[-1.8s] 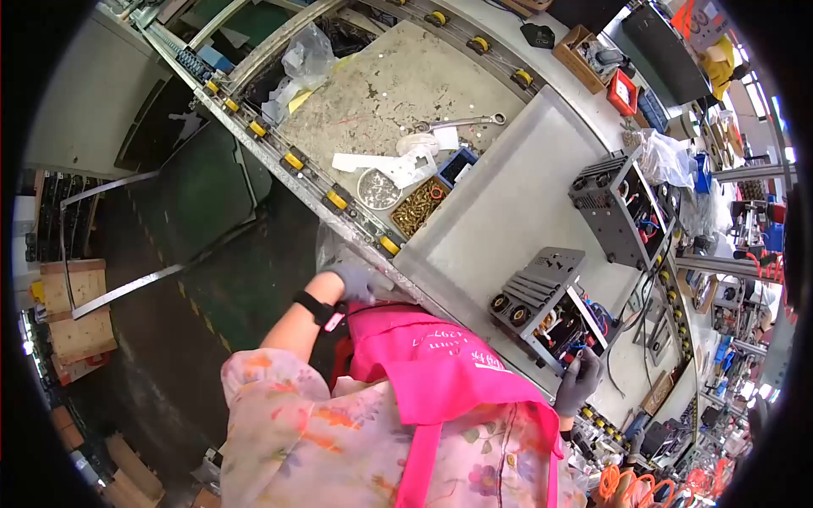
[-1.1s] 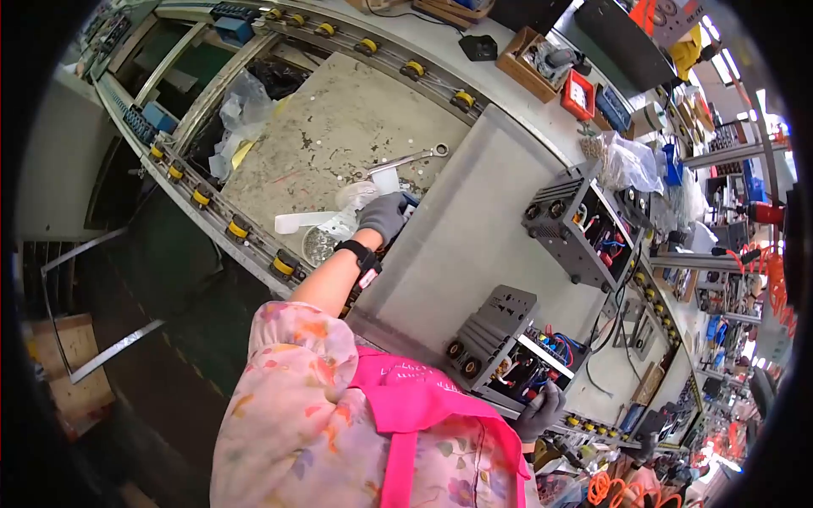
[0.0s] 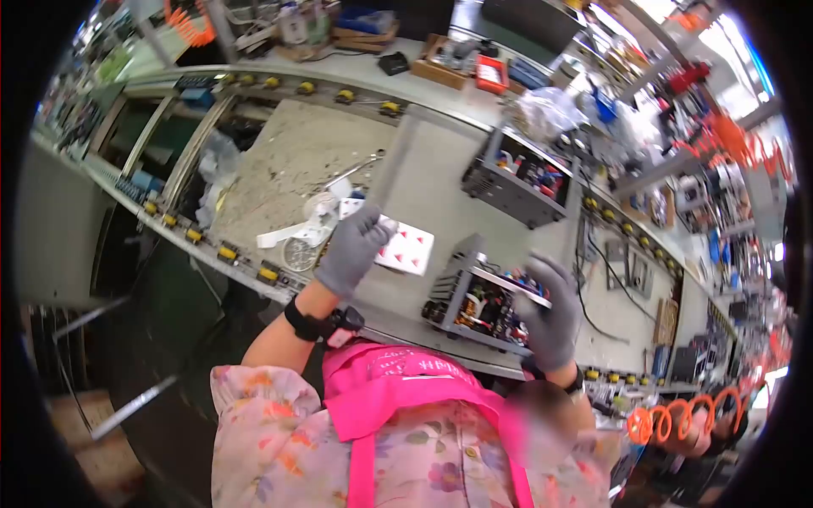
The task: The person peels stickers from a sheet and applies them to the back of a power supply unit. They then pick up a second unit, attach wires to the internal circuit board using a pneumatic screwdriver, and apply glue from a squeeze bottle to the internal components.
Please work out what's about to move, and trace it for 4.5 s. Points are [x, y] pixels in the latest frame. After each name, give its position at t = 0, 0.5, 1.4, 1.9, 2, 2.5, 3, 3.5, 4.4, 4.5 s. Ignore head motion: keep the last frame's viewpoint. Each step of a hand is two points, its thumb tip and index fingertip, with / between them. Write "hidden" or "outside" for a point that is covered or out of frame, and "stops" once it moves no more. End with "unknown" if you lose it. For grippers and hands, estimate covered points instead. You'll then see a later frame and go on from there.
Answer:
white sheet of red triangle stickers: [403, 248] [548, 269] [561, 211] [504, 226] [507, 233] [521, 246] [538, 295] [536, 309] [531, 304] [526, 302]
round sticker with red triangle: hidden hidden hidden hidden hidden hidden hidden [473, 322] [465, 318] [459, 311]
left hand: [391, 225]/[392, 233] [539, 278]/[532, 270] [558, 216]/[553, 216] [493, 218]/[494, 218] [497, 225]/[499, 226] [517, 257]/[519, 249] [531, 313]/[526, 294] [535, 316]/[532, 307] [530, 312]/[528, 304] [520, 305]/[518, 296]
right hand: [520, 296]/[531, 266] [554, 283]/[543, 266] [581, 230]/[585, 219] [554, 182]/[555, 180] [554, 182]/[557, 176] [525, 257]/[528, 240] [543, 316]/[558, 307] [567, 315]/[581, 290] [548, 326]/[556, 319] [543, 335]/[551, 325]

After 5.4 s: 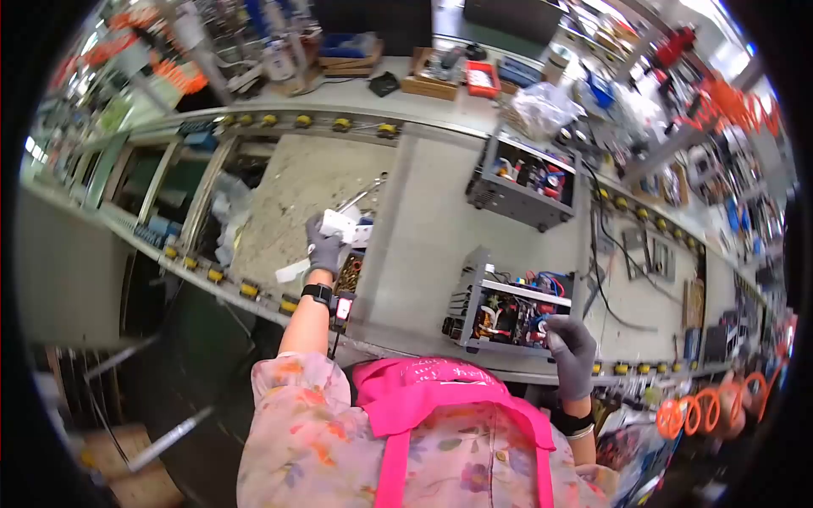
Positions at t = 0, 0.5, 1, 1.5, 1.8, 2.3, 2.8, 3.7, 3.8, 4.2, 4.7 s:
long strip of small labels: hidden hidden hidden [656, 424] [649, 435] [649, 443] [645, 434] [626, 454] [630, 445] [635, 441] [625, 434]
round sticker with red triangle: hidden hidden hidden [587, 432] [615, 437] [650, 443] [685, 442] [635, 452] [634, 450] [625, 453] [606, 454]
left hand: [339, 235]/[322, 213] [367, 239]/[367, 217] [435, 248]/[436, 228] [606, 417]/[612, 415] [625, 435]/[630, 432] [645, 453]/[672, 447] [672, 471]/[685, 457] [616, 482]/[623, 476] [621, 478]/[626, 472] [622, 476]/[622, 469] [604, 471]/[613, 465]
right hand: [551, 336]/[552, 321] [559, 406]/[562, 397] [605, 440]/[610, 435] [649, 412]/[647, 413] [656, 440]/[657, 442] [655, 455]/[658, 452] [645, 446]/[649, 442] [635, 463]/[634, 456] [631, 466]/[630, 458] [614, 483]/[624, 478] [612, 481]/[617, 477]

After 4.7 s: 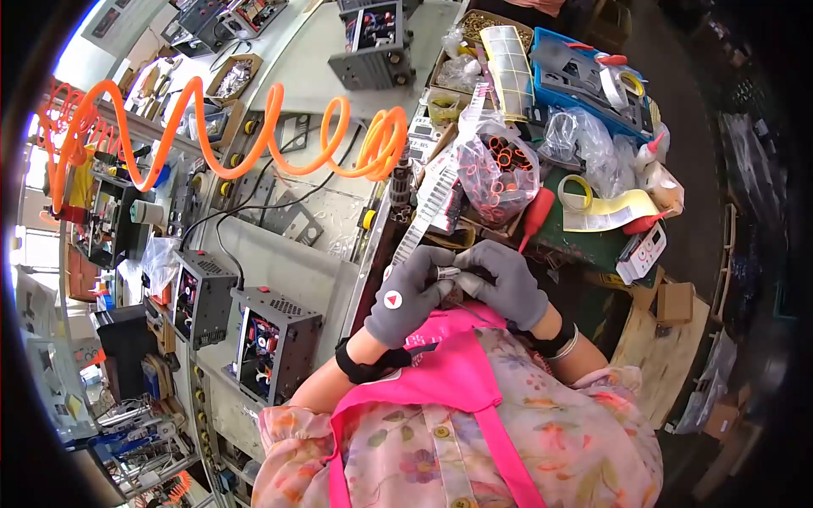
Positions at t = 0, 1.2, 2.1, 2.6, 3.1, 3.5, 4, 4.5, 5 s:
grey power supply unit: [271, 344] [271, 344] [271, 344] [271, 344] [262, 349] [255, 365] [264, 373] [269, 374] [272, 372]
long strip of small labels: [434, 201] [429, 201] [429, 208] [445, 188] stops
round sticker with red triangle: [393, 300] [391, 282] [305, 330] [273, 348] hidden hidden hidden hidden hidden
small narrow label: hidden hidden hidden [386, 268] [294, 292] [256, 314] [222, 337] stops
small narrow label: hidden hidden hidden [389, 239] [294, 277] [250, 308] hidden hidden hidden
left hand: [445, 286]/[446, 261] [454, 279]/[449, 255] [442, 289]/[450, 261] [306, 330]/[294, 309] [262, 309]/[244, 306] [218, 373]/[210, 358] [221, 382]/[213, 365] stops
right hand: [462, 281]/[465, 264] [463, 276]/[465, 264] [467, 279]/[460, 267] [403, 269]/[398, 242] [310, 303]/[303, 277] [261, 321]/[261, 311] [223, 333]/[229, 332] [230, 329]/[234, 329] [230, 329]/[230, 319]

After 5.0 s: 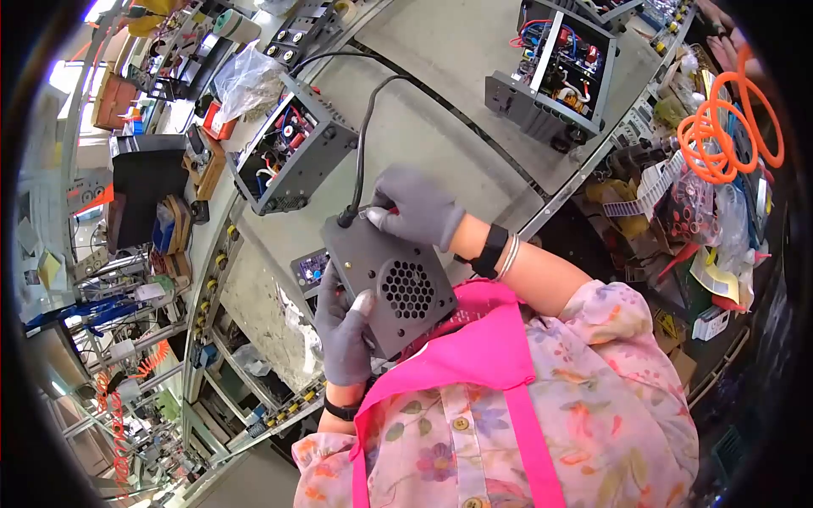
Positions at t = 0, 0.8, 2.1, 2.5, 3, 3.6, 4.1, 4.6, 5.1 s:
grey power supply unit: [381, 279] [382, 250] stops
grey power supply unit: [291, 146] [291, 146] [307, 140] [307, 141] [309, 141] [309, 137] [301, 135] [305, 144] [305, 144]
left hand: [367, 299]/[337, 261] [375, 233]/[356, 188] [285, 98]/[269, 97] [286, 98]/[272, 98] [289, 99]/[274, 98] [289, 95]/[273, 96] [327, 91]/[310, 83] [318, 222]/[321, 160] [528, 348]/[539, 306]
right hand: [381, 212]/[385, 197] [403, 70]/[390, 60] [302, 62]/[304, 68] [303, 68]/[296, 66] [307, 75]/[298, 70] [313, 72]/[313, 52] [377, 80]/[369, 72] [561, 217]/[557, 199] [700, 283]/[700, 283]

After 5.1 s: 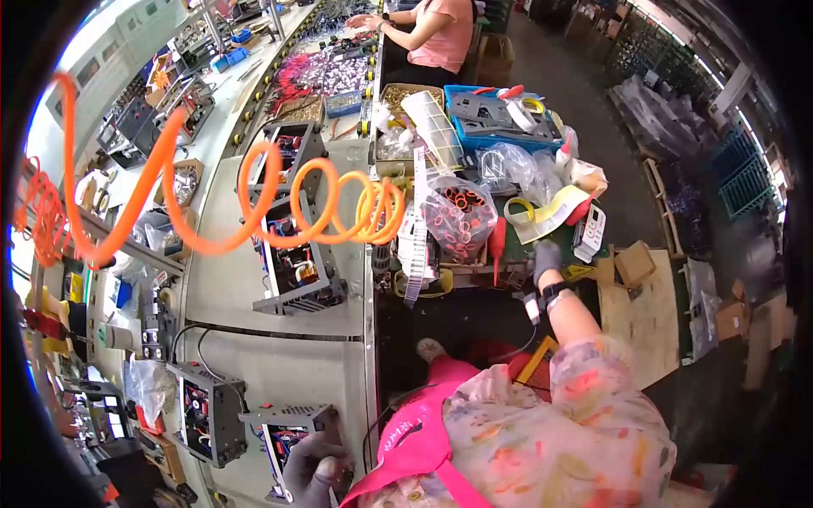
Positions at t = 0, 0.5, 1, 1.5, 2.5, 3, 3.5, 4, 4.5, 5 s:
yellow sheet of silver labels: [549, 215] [562, 208] [362, 351] [268, 499] outside outside [308, 487] [328, 434] [316, 479] [316, 497]
round sticker with red triangle: hidden hidden [326, 461] outside outside outside outside hidden hidden hidden
round sticker with red triangle: hidden hidden [305, 437] outside hidden hidden hidden hidden hidden hidden
rectangular silver label: hidden hidden [379, 342] [316, 390] [239, 443] [248, 492] [253, 429] [260, 397] [263, 400] [252, 448]
rectangular silver label: hidden hidden [394, 388] hidden hidden outside outside [309, 507] [309, 501] outside
left hand: [331, 460]/[322, 436] [367, 409]/[352, 386] [384, 408]/[300, 364] outside/[254, 495] outside [249, 497]/[258, 487] [261, 477]/[265, 468] [286, 421]/[298, 425] [280, 461]/[288, 459] [291, 487]/[299, 482]
right hand: [534, 241]/[536, 239] [558, 213]/[561, 215] [412, 382]/[400, 372] [288, 499]/[263, 495] [236, 428]/[237, 431] [264, 475]/[245, 488] [246, 414]/[246, 414] [261, 385]/[260, 382] [262, 389]/[262, 386] [249, 439]/[251, 439]

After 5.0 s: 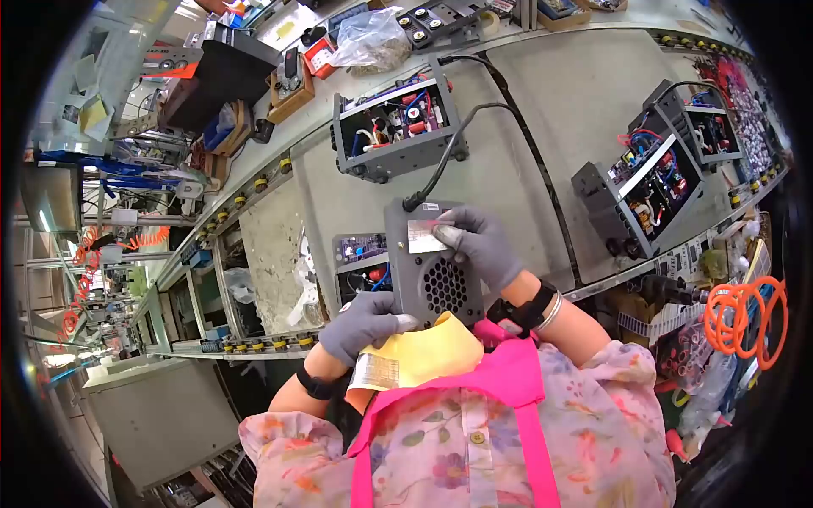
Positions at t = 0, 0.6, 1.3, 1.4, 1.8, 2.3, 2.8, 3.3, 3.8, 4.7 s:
grey power supply unit: [419, 264] [422, 266] [418, 260] [419, 258] [424, 255] [444, 273] stops
yellow sheet of silver labels: [413, 356] [418, 355] [428, 354] [430, 353] [458, 346] [528, 300] [481, 235] [414, 270] [356, 235] [321, 58]
round sticker with red triangle: hidden hidden hidden hidden hidden hidden [376, 332] [348, 328] [337, 283] [209, 153]
round sticker with red triangle: hidden hidden hidden hidden hidden hidden hidden [331, 291] [317, 245] hidden
small narrow label: [429, 207] [434, 206] [439, 204] [438, 203] [461, 203] hidden hidden hidden hidden hidden
rectangular silver label: [426, 235] [426, 237] [430, 234] [432, 234] [457, 231] hidden hidden hidden hidden hidden
rectangular silver label: [376, 372] [380, 371] [389, 371] [390, 370] [422, 358] [468, 319] [500, 248] hidden hidden [461, 28]
left hand: [411, 323]/[417, 319] [418, 321]/[423, 319] [424, 319]/[429, 313] [426, 318]/[430, 314] [464, 306]/[460, 307] [482, 249]/[483, 247] [473, 278]/[414, 197] [425, 289]/[415, 243] [408, 246]/[401, 199] [289, 101]/[287, 72]
right hand: [440, 229]/[438, 227] [440, 230]/[437, 228] [444, 232]/[456, 203] [469, 231]/[475, 197] [483, 264]/[477, 232] [588, 250]/[551, 249] [513, 248]/[516, 182] [450, 275]/[430, 255] [439, 217]/[420, 199] [489, 20]/[481, 23]

